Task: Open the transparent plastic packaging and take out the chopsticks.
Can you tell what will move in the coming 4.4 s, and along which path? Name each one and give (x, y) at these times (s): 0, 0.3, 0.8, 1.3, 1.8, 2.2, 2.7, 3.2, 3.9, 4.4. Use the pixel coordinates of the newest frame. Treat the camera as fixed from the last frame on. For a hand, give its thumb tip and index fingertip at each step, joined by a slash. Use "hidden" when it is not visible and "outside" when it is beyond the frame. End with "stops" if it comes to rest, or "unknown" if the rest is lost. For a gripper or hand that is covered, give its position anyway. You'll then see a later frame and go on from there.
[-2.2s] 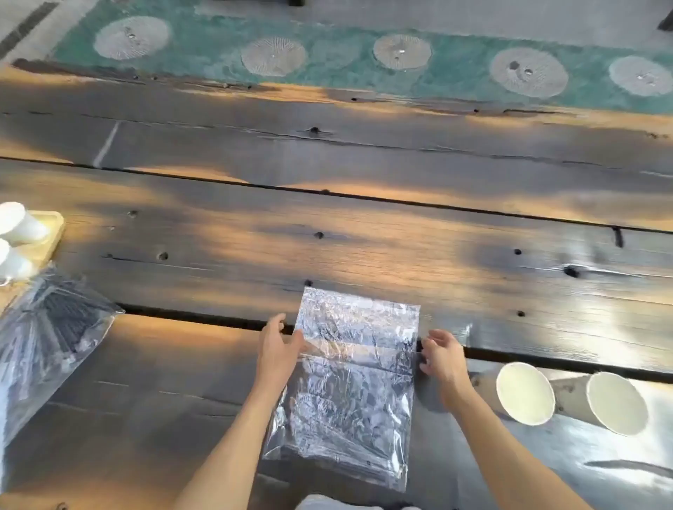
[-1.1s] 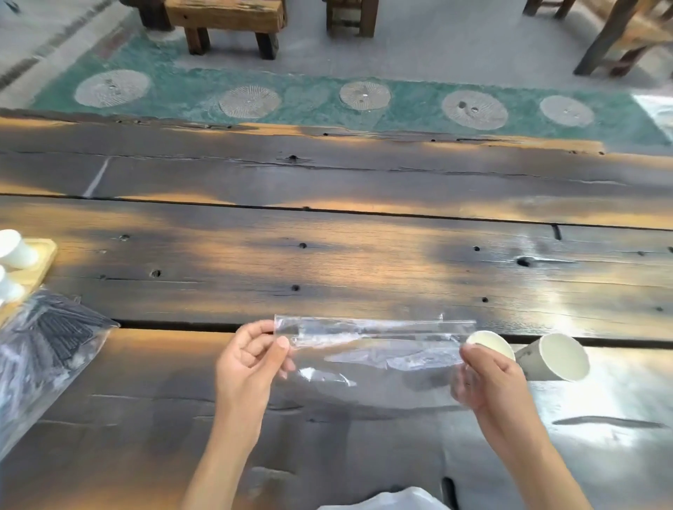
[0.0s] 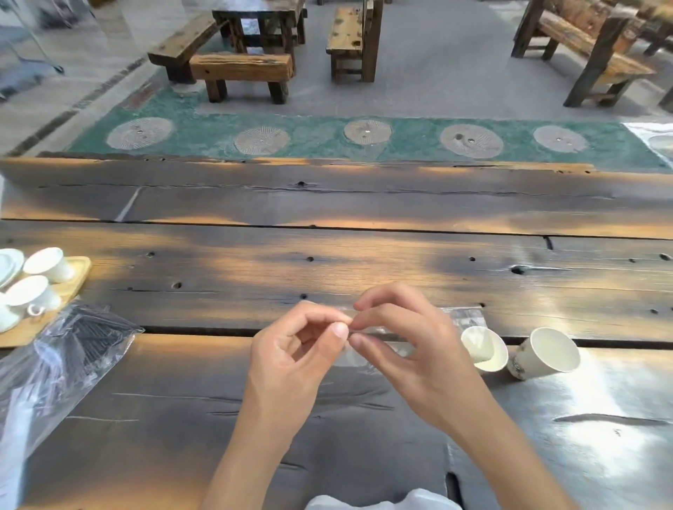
clear plastic bag: (373, 379) (372, 388) (367, 397) (361, 384) (358, 359) (343, 353) (391, 367) (375, 381) (383, 351) (383, 281)
bunch of bare black chopsticks: hidden hidden hidden hidden hidden hidden (411, 418) (416, 430) (418, 426) (388, 358)
bunch of thin wrapped chopsticks: hidden hidden hidden hidden hidden hidden (411, 415) (405, 430) (410, 426) (393, 361)
left hand: (345, 325)/(354, 328) (356, 338)/(344, 301) (349, 343)/(336, 307) (353, 356)/(346, 310) (321, 312)/(323, 322) (273, 296)/(282, 306) (340, 328)/(334, 299) (350, 313)/(354, 306) (284, 270)/(295, 256) (348, 346)/(364, 355)
right hand: (352, 333)/(350, 330) (365, 321)/(370, 334) (346, 345)/(346, 350) (373, 312)/(376, 329) (454, 295)/(464, 269) (422, 325)/(418, 329) (447, 308)/(434, 323) (426, 315)/(433, 344) (462, 281)/(444, 302) (497, 240)/(473, 246)

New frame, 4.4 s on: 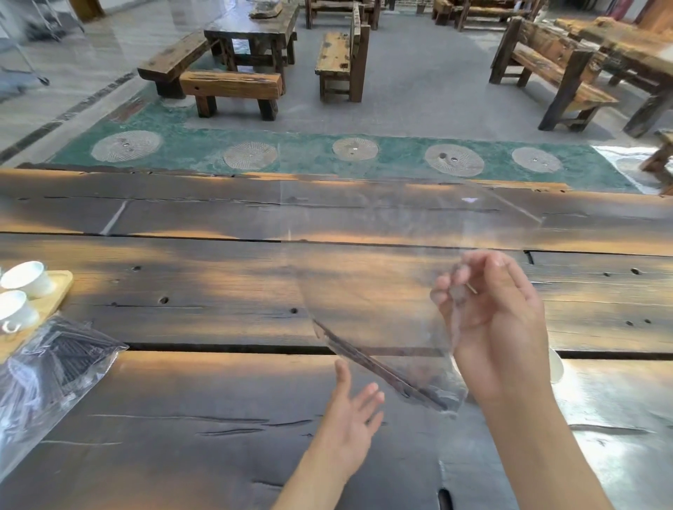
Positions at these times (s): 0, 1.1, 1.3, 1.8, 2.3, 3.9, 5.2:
clear plastic bag: (379, 294) (351, 333) (341, 336) (354, 330) (376, 356) (387, 378) (384, 389)
bunch of bare black chopsticks: (384, 370) (268, 351) (260, 349) (262, 343) (271, 341) (283, 344) (310, 357)
bunch of thin wrapped chopsticks: (389, 373) (263, 361) (256, 360) (260, 353) (269, 350) (278, 360) (306, 367)
left hand: (341, 360)/(356, 370) (293, 368)/(287, 353) (281, 364)/(278, 349) (282, 348)/(280, 335) (289, 349)/(288, 332) (286, 333)/(298, 314) (301, 323)/(302, 325)
right hand: (485, 255)/(463, 261) (459, 314)/(460, 292) (449, 322)/(450, 324) (453, 336)/(467, 346) (487, 298)/(411, 303) (323, 359)/(312, 317) (320, 336)/(323, 325)

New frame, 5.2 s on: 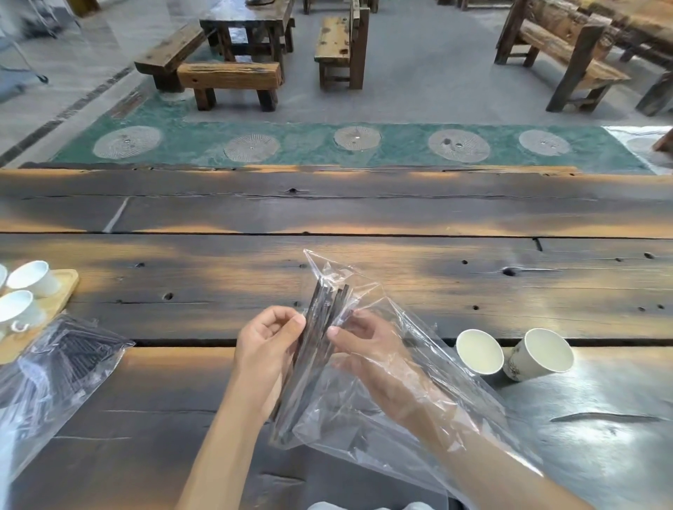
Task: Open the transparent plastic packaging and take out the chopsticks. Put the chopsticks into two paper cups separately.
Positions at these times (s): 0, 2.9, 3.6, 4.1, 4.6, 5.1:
clear plastic bag: (389, 384) (365, 330) (273, 335) (250, 350) (258, 354) (259, 355)
bunch of bare black chopsticks: (313, 352) (374, 314) (416, 292) (377, 390) (371, 396) (350, 378)
bunch of thin wrapped chopsticks: (309, 363) (373, 318) (426, 299) (378, 391) (377, 403) (378, 398)
left hand: (304, 319)/(304, 320) (275, 323)/(281, 325) (231, 376)/(235, 375) (225, 396)/(235, 404) (259, 432)/(266, 438) (355, 392)/(347, 389)
right hand: (323, 331)/(326, 319) (396, 338)/(397, 317) (431, 284)/(430, 286) (377, 366)/(383, 368) (373, 362)/(382, 369) (426, 391)/(420, 392)

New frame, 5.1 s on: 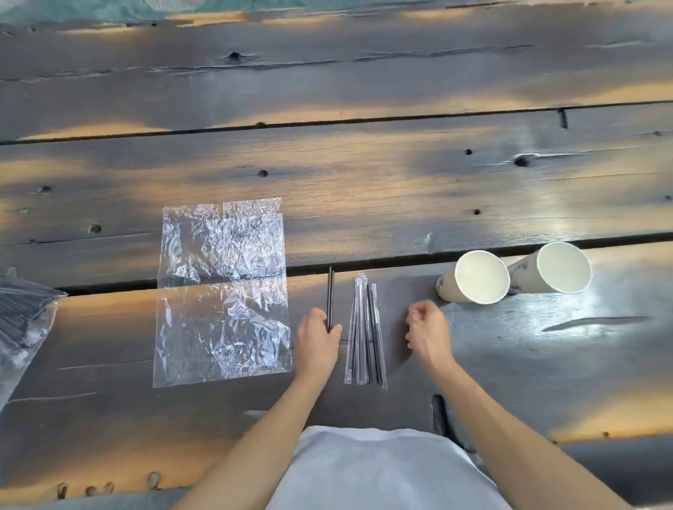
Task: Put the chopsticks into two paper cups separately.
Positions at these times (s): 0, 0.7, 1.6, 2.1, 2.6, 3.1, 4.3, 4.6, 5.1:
bunch of bare black chopsticks: (330, 310) (329, 318) (321, 328) (359, 322) (354, 317) (362, 316) (441, 312) (563, 275) (499, 279)
left hand: (336, 324)/(328, 323) (338, 326)/(337, 334) (334, 336)/(332, 341) (353, 323)/(346, 325) (350, 318)/(356, 333) (370, 321)/(380, 325) (406, 335)/(407, 334) (367, 321)/(365, 311) (333, 330)/(326, 319)
right hand: (416, 317)/(408, 318) (378, 330)/(383, 332) (369, 330)/(373, 332) (375, 323)/(382, 333) (361, 322)/(375, 328) (370, 316)/(380, 328) (438, 309)/(440, 315) (561, 268)/(561, 273) (519, 269)/(515, 268)

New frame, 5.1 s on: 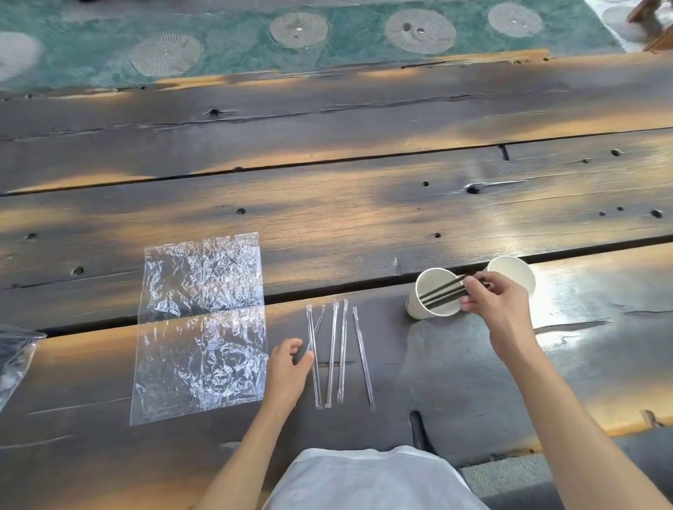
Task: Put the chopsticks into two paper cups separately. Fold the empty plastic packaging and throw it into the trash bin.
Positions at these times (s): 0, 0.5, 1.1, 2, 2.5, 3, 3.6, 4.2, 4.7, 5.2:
clear plastic bag: (201, 326) (201, 326) (201, 326) (201, 326) (201, 326) (201, 326) (201, 326) (201, 326) (254, 310) (275, 306)
bunch of thin wrapped chopsticks: (338, 353) (338, 353) (331, 365) (443, 334) (620, 297) (551, 268) (519, 268) stops
left hand: (309, 352)/(303, 342) (309, 342)/(302, 335) (334, 355)/(337, 360) (421, 368)/(411, 372) (427, 380)/(396, 323) (426, 382)/(399, 323) (424, 380)/(400, 322) (315, 357)/(291, 330) (300, 380)/(283, 346) (319, 341)/(310, 318)
right hand: (468, 280)/(466, 280) (373, 337)/(369, 342) (328, 350)/(329, 354) (436, 335)/(436, 336) (608, 291)/(604, 289) (549, 268)/(542, 274) (571, 255)/(571, 251) (372, 300)/(361, 298) (330, 323)/(322, 319) (338, 312)/(329, 308)

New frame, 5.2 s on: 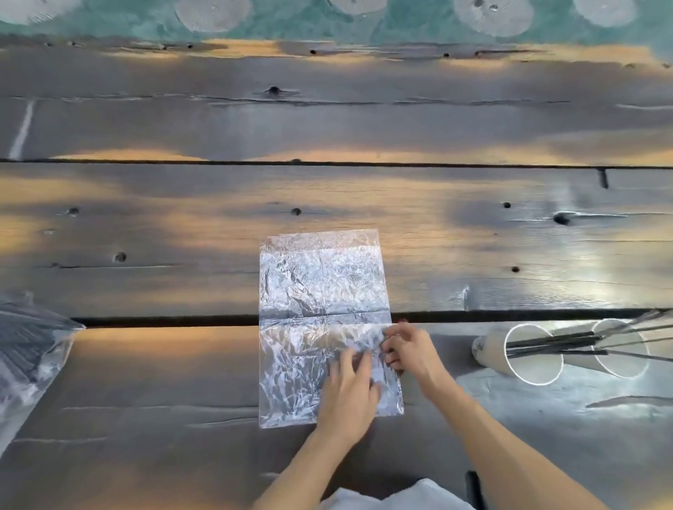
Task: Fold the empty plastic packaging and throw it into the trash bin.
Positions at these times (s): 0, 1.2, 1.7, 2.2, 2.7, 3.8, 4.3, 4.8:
clear plastic bag: (326, 326) (332, 323) (344, 360) (346, 367) (343, 366) (350, 350) (348, 347) (361, 327)
left hand: (376, 379)/(366, 349) (273, 281)/(276, 279) (261, 318)/(280, 324) (282, 376)/(270, 353) (273, 391)/(264, 374) (317, 339)/(325, 333) (319, 302)/(329, 299) (320, 307)/(328, 300)
right hand: (399, 347)/(387, 339) (388, 275)/(385, 275) (424, 294)/(406, 313) (419, 368)/(426, 349) (424, 398)/(423, 382) (422, 361)/(412, 354) (428, 346)/(409, 330) (442, 327)/(435, 312)

